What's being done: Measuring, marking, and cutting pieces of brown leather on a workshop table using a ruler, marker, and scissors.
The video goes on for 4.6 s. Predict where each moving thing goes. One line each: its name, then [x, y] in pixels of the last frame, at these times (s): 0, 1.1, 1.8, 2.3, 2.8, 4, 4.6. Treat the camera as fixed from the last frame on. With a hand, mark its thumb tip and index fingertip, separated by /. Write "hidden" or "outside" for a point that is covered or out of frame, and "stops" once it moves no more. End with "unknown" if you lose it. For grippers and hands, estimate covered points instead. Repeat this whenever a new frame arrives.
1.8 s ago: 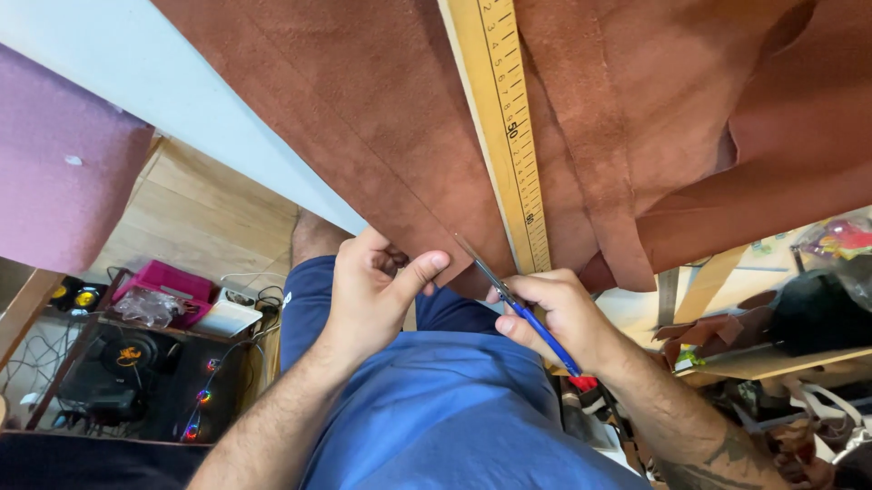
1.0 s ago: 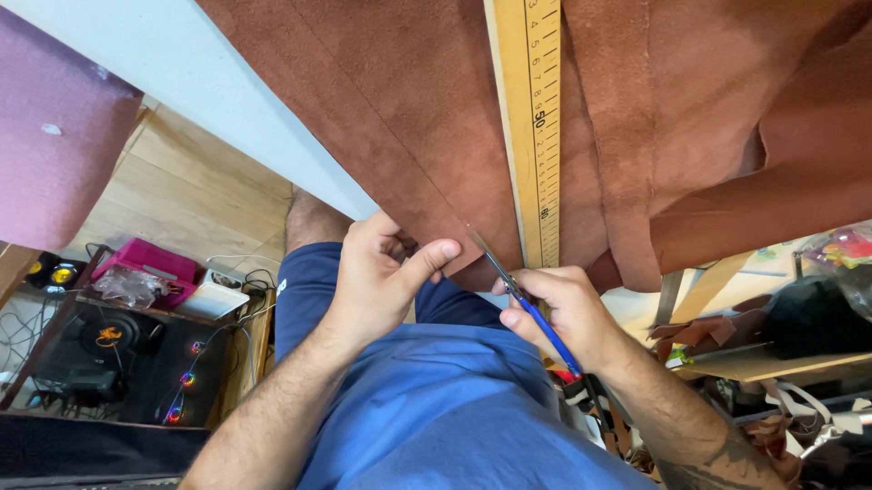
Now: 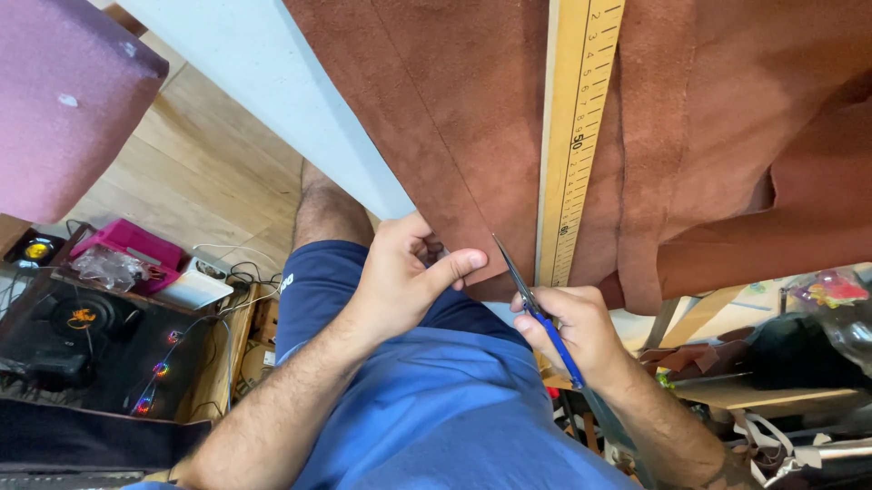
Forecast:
blue-handled scissors: [530, 302] [522, 289] [524, 289] [520, 278] [509, 265] [504, 244] [494, 224]
wide brown leather strip: [422, 170] [432, 171] [431, 167] [424, 155] [423, 153] [421, 138] [429, 135]
left hand: [483, 256]/[473, 254] [481, 264]/[469, 256] [444, 219]/[444, 261] [444, 221]/[442, 262] [442, 224]/[444, 266] [443, 225]/[436, 274] [446, 228]/[436, 276]
right hand: [514, 313]/[516, 316] [504, 298]/[508, 306] [500, 291]/[516, 310] [507, 289]/[510, 300] [490, 277]/[489, 274] [488, 253]/[512, 280] [472, 233]/[505, 273]

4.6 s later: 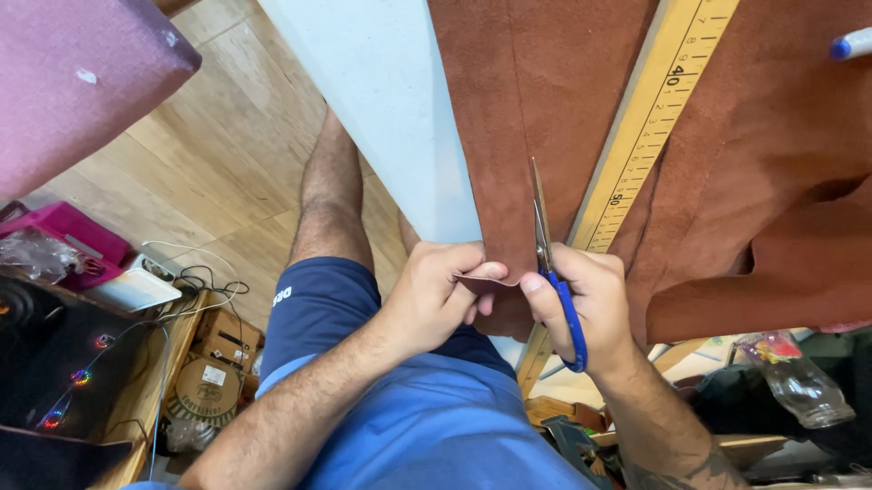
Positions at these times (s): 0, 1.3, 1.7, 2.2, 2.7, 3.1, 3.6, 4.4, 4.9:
blue-handled scissors: [546, 263] [551, 227] [550, 207] [546, 196] [550, 194] [551, 178] [548, 153] [543, 124] [540, 95]
wide brown leather strip: [500, 177] [511, 154] [515, 142] [512, 125] [483, 27] [482, 25] [474, 18] [469, 10] outside
left hand: [506, 262]/[486, 305] [501, 263]/[480, 298] [501, 262]/[479, 296] [492, 266]/[479, 295] [465, 64]/outside [489, 64]/outside [487, 70]/outside [481, 73]/outside [473, 68]/outside
right hand: [529, 270]/[547, 308] [530, 227]/[539, 278] [520, 209]/[540, 262] [518, 201]/[539, 265] [524, 206]/[551, 249] [523, 194]/[543, 243] [514, 172]/[542, 219] [501, 139]/[531, 204] [501, 113]/[518, 157]

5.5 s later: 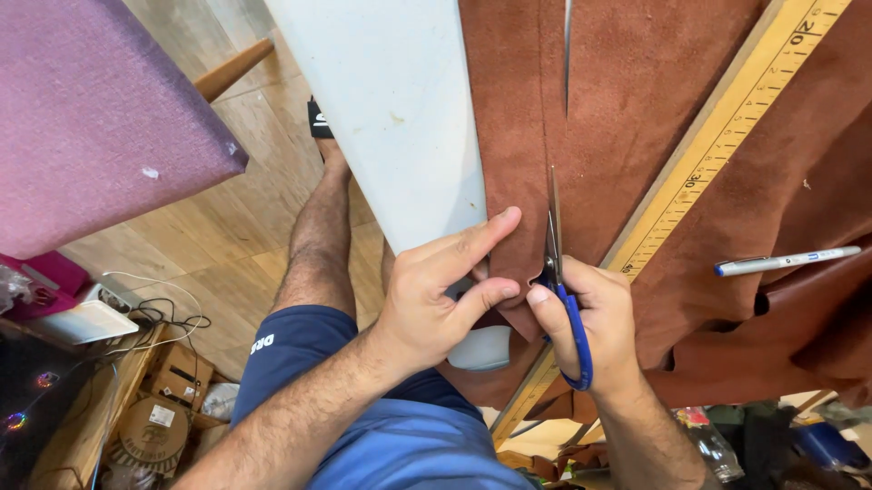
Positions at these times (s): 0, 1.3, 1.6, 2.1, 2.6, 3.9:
blue-handled scissors: [553, 269] [557, 251] [562, 239] [557, 224] [558, 223] [556, 204]
wide brown leather strip: [519, 245] [522, 152] [529, 130] [525, 125] [524, 132] [519, 20]
left hand: [515, 283]/[508, 216] [530, 192]/[512, 105] [540, 157]/[532, 59] [537, 162]/[529, 61] [539, 168]/[525, 59] [542, 58]/outside
right hand: [531, 288]/[546, 309] [534, 266]/[552, 288] [540, 252]/[530, 269] [530, 245]/[527, 255] [534, 240]/[532, 263] [531, 214]/[512, 223]

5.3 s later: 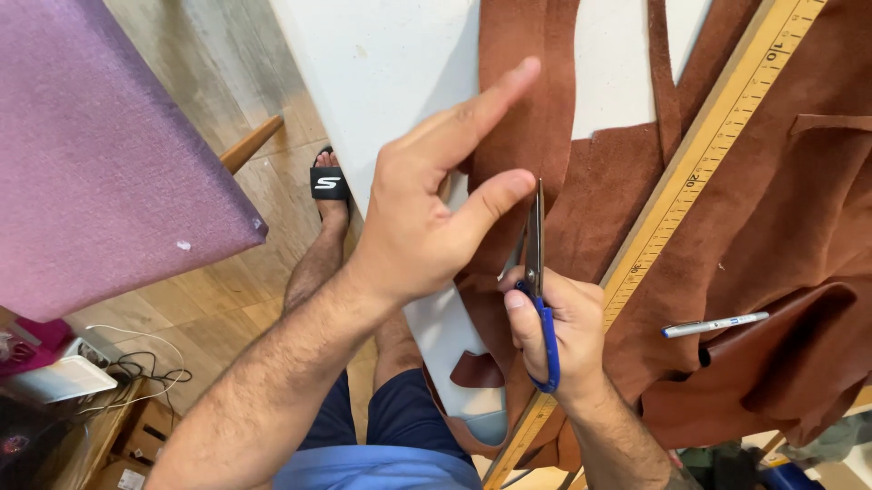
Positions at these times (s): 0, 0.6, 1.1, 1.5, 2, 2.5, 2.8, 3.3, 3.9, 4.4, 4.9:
wide brown leather strip: [504, 150] [527, 190] [539, 207] [535, 209] [530, 234] [543, 168] [544, 210] [537, 226] [534, 243] [533, 246] [531, 252]
left hand: [528, 183]/[524, 80] [547, 222]/[547, 110] [548, 241]/[554, 140] [546, 248]/[551, 152] [541, 269]/[543, 176] [546, 203]/[552, 91] [547, 240]/[554, 141] [544, 256]/[546, 162] [536, 275]/[542, 184] [531, 282]/[534, 194] [521, 287]/[535, 209]
right hand: [512, 292]/[503, 297] [517, 300]/[501, 302] [520, 302]/[514, 329] [518, 300]/[516, 336] [518, 298]/[514, 332] [509, 313]/[490, 306] [511, 315]/[492, 299] [509, 315]/[492, 318] [513, 308]/[503, 329] [514, 304]/[503, 324] [526, 303]/[514, 315]

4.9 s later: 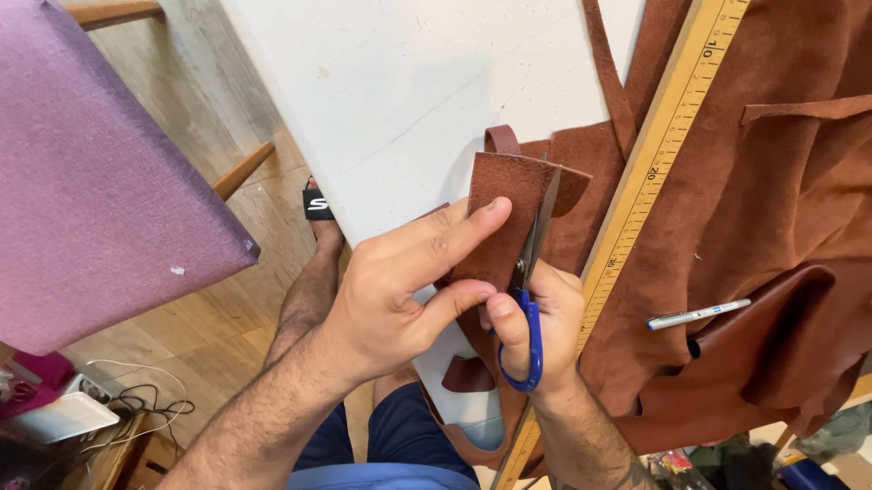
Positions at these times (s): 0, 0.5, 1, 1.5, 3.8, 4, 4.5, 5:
blue-handled scissors: [522, 279] [522, 279] [518, 280] [583, 258] [559, 241] stops
wide brown leather strip: [496, 249] [496, 259] [491, 260] [399, 289] outside outside hidden hidden
long brown leather strip: [649, 268] [649, 268] [649, 268] [649, 268] [649, 268] [582, 388] outside outside
left hand: [489, 283]/[494, 208] [489, 288]/[497, 220] [482, 286]/[490, 224] [319, 305]/[237, 266] outside unknown
right hand: [496, 298]/[492, 313] [500, 299]/[489, 311] [496, 293]/[489, 327] [539, 264]/[611, 219] outside [567, 469]/[598, 476] outside unknown

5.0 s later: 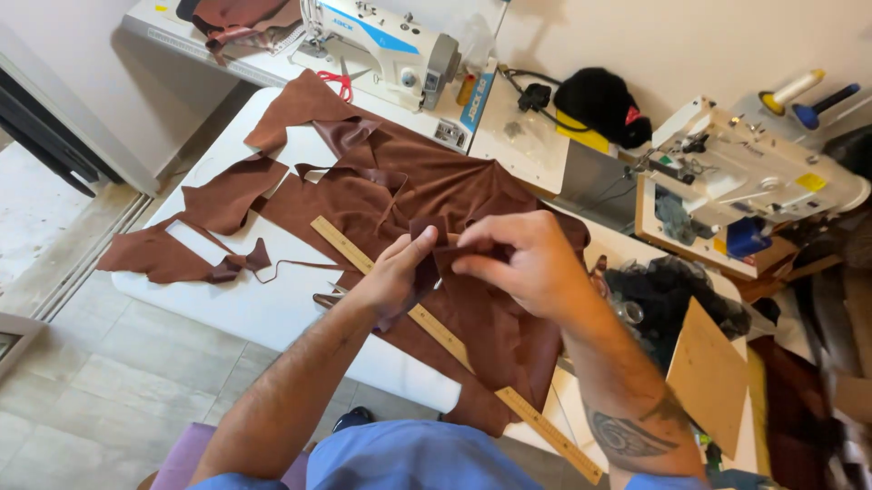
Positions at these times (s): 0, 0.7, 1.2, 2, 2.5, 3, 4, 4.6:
wide brown leather strip: [420, 269] [423, 228] [394, 277] [414, 289] [476, 253] [477, 304] [483, 351] [494, 369]
long brown leather strip: [470, 279] [475, 255] [446, 294] [436, 281] [487, 248] [480, 301] [473, 369] [491, 338]
left hand: [437, 228]/[446, 250] [459, 230]/[470, 236] [415, 207]/[444, 229] [443, 236]/[453, 260] [447, 330]/[449, 344] [388, 401]/[387, 412] [476, 401]/[461, 418] [482, 332]/[492, 341]
right hand: [450, 263]/[454, 248] [444, 241]/[442, 232] [457, 266]/[459, 256] [440, 217]/[435, 212] [526, 164]/[525, 172] [597, 197]/[596, 200] [506, 366]/[461, 363] [493, 405]/[497, 362]

